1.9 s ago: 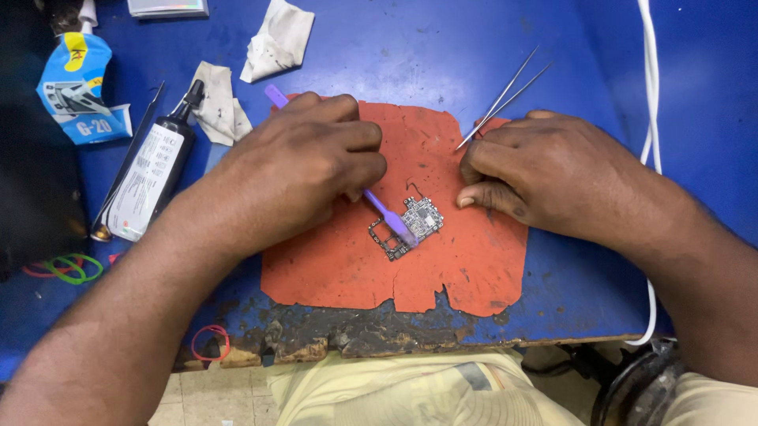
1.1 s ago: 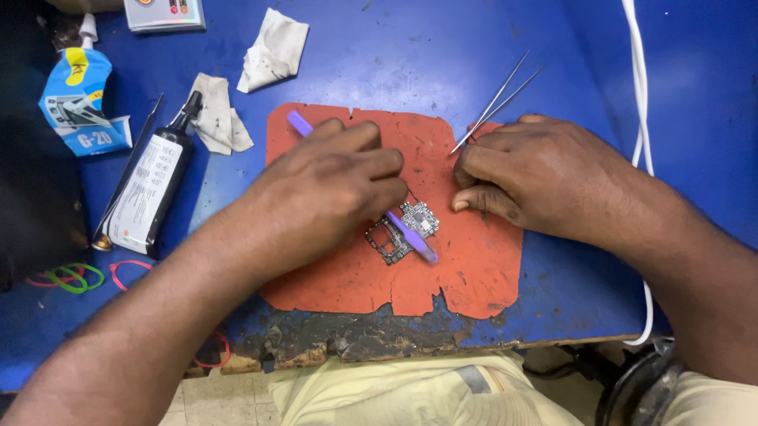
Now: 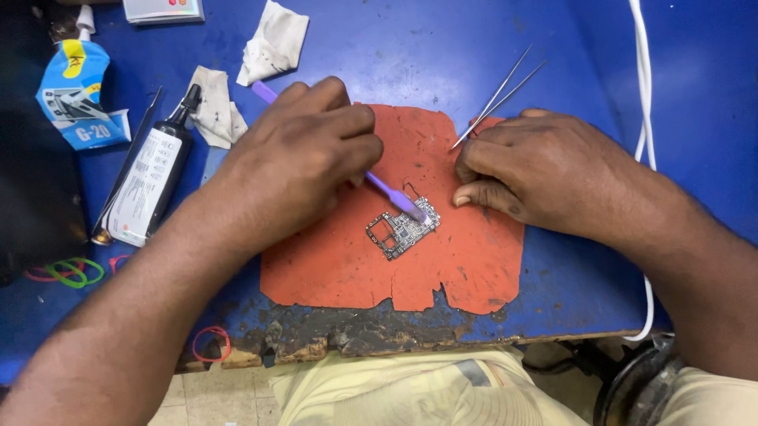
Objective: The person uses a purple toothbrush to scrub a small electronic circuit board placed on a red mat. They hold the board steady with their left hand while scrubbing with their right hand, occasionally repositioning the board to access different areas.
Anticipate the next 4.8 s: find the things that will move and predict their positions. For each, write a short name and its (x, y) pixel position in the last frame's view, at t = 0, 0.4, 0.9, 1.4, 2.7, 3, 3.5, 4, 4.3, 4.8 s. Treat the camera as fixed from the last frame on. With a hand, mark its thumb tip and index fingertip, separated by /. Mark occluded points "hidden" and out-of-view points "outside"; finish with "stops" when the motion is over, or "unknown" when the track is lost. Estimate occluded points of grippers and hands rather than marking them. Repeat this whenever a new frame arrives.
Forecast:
purple toothbrush: (375, 181) (388, 192) (379, 183) (398, 200) (393, 200) (397, 205) (384, 187) (392, 208) (398, 212) (384, 195)
left hand: (353, 171)/(357, 167) (375, 185)/(374, 180) (365, 175)/(363, 169) (380, 197)/(382, 188) (380, 192)/(385, 183) (380, 197)/(380, 193) (373, 175)/(367, 174) (375, 202)/(384, 194) (383, 205)/(382, 200) (363, 183)/(365, 182)

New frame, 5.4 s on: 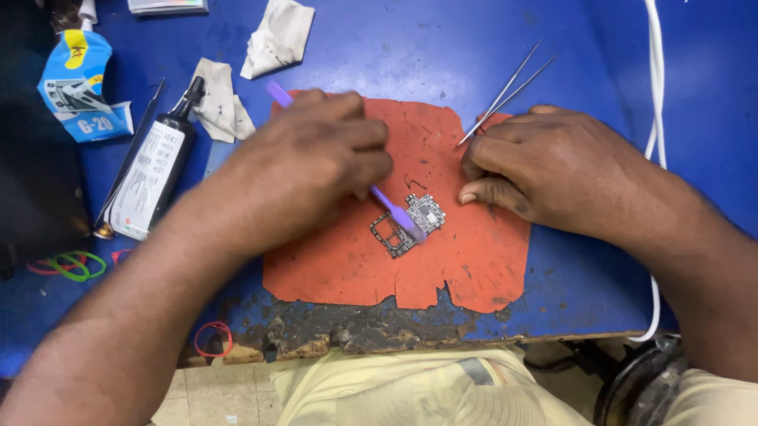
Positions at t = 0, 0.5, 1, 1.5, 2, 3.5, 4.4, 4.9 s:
purple toothbrush: (380, 196) (387, 208) (394, 206) (378, 186) (401, 210) (379, 184) (395, 214) (376, 185)
left hand: (365, 187)/(363, 182) (374, 196)/(380, 189) (382, 191)/(390, 185) (358, 175)/(351, 178) (389, 197)/(385, 197) (360, 174)/(354, 178) (386, 202)/(386, 198) (362, 174)/(359, 178)

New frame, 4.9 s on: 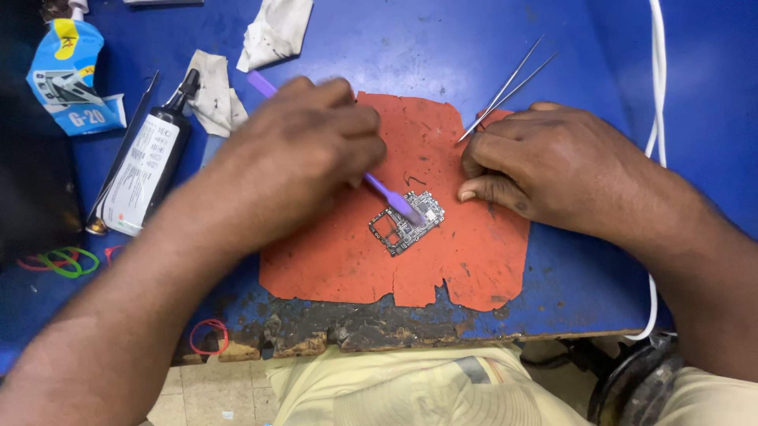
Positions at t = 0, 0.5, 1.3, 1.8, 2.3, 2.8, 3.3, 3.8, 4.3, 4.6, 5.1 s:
purple toothbrush: (374, 182) (388, 218) (379, 177) (402, 211) (388, 191) (399, 214) (393, 202) (378, 189) (395, 208) (392, 205) (378, 182)
left hand: (361, 171)/(357, 175) (373, 209)/(382, 203) (366, 166)/(360, 167) (391, 204)/(389, 198) (373, 179)/(370, 177) (380, 203)/(387, 196) (379, 189)/(389, 182) (361, 180)/(355, 182) (383, 203)/(390, 195) (379, 197)/(381, 192) (356, 172)/(353, 175)

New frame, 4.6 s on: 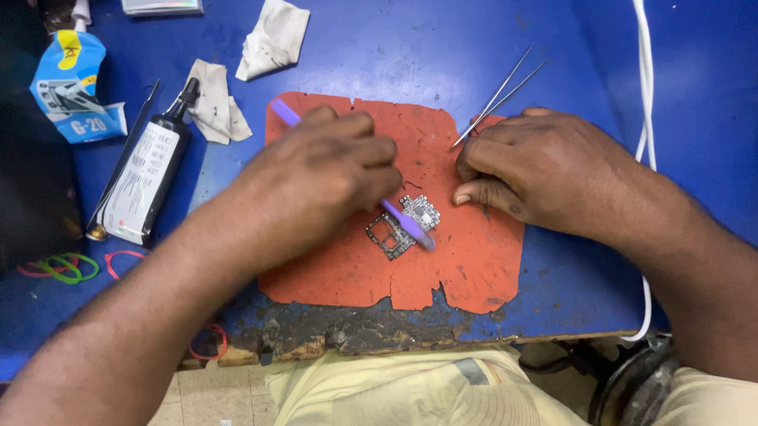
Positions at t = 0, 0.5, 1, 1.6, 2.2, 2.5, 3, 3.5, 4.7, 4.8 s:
purple toothbrush: (390, 208) (377, 185) (398, 210) (402, 208) (390, 192) (395, 196) (390, 192) (404, 207) (378, 194) (397, 221)
left hand: (378, 201)/(379, 195) (355, 176)/(351, 179) (384, 202)/(379, 200) (389, 203)/(385, 199) (373, 192)/(379, 185) (379, 186)/(384, 178) (375, 183)/(379, 179) (389, 202)/(383, 199) (357, 185)/(364, 178) (375, 206)/(384, 201)

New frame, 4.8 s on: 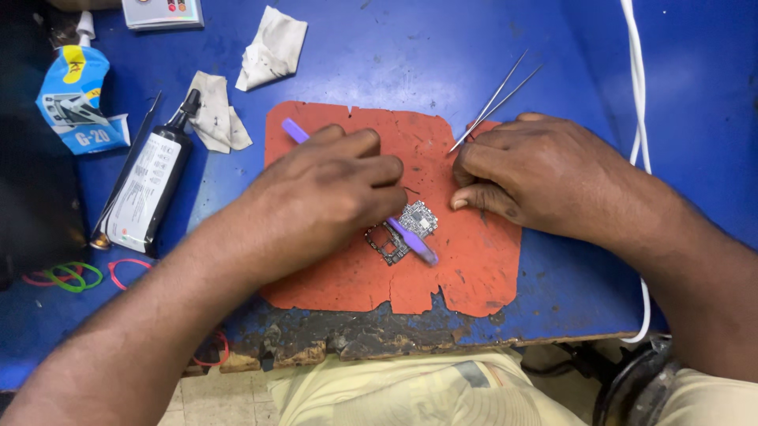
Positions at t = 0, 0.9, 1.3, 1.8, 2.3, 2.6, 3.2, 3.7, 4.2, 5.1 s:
purple toothbrush: (394, 225) (379, 206) (395, 228) (373, 199) (393, 215) (400, 218) (396, 206) (379, 180) (406, 213) (395, 214)
left hand: (372, 211)/(381, 205) (360, 194)/(367, 187) (376, 218)/(379, 214) (353, 190)/(357, 186) (381, 206)/(381, 203) (377, 206)/(377, 206) (386, 200)/(381, 195) (356, 172)/(361, 166) (389, 207)/(392, 201) (379, 209)/(379, 206)

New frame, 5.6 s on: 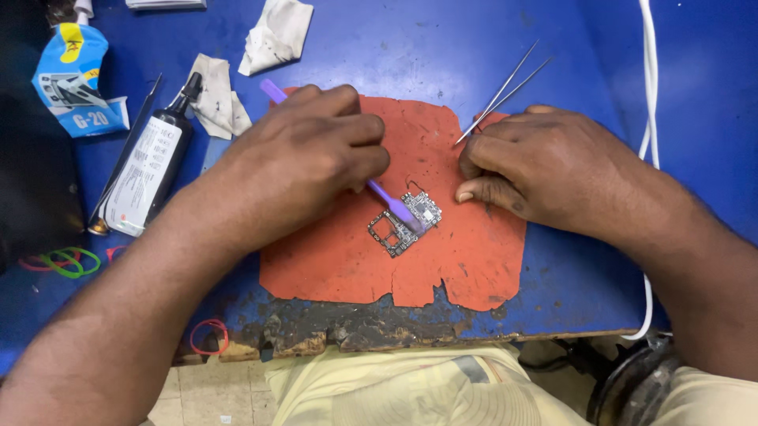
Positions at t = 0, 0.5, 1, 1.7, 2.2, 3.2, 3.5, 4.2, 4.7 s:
purple toothbrush: (378, 189) (396, 224) (381, 204) (390, 218) (372, 193) (384, 182) (382, 179) (396, 194) (391, 194)
left hand: (361, 179)/(359, 178) (382, 215)/(379, 212) (361, 194)/(367, 186) (377, 205)/(376, 200) (355, 181)/(352, 181) (371, 173)/(370, 170) (368, 169)/(366, 167) (384, 187)/(391, 177) (376, 186)/(381, 180)

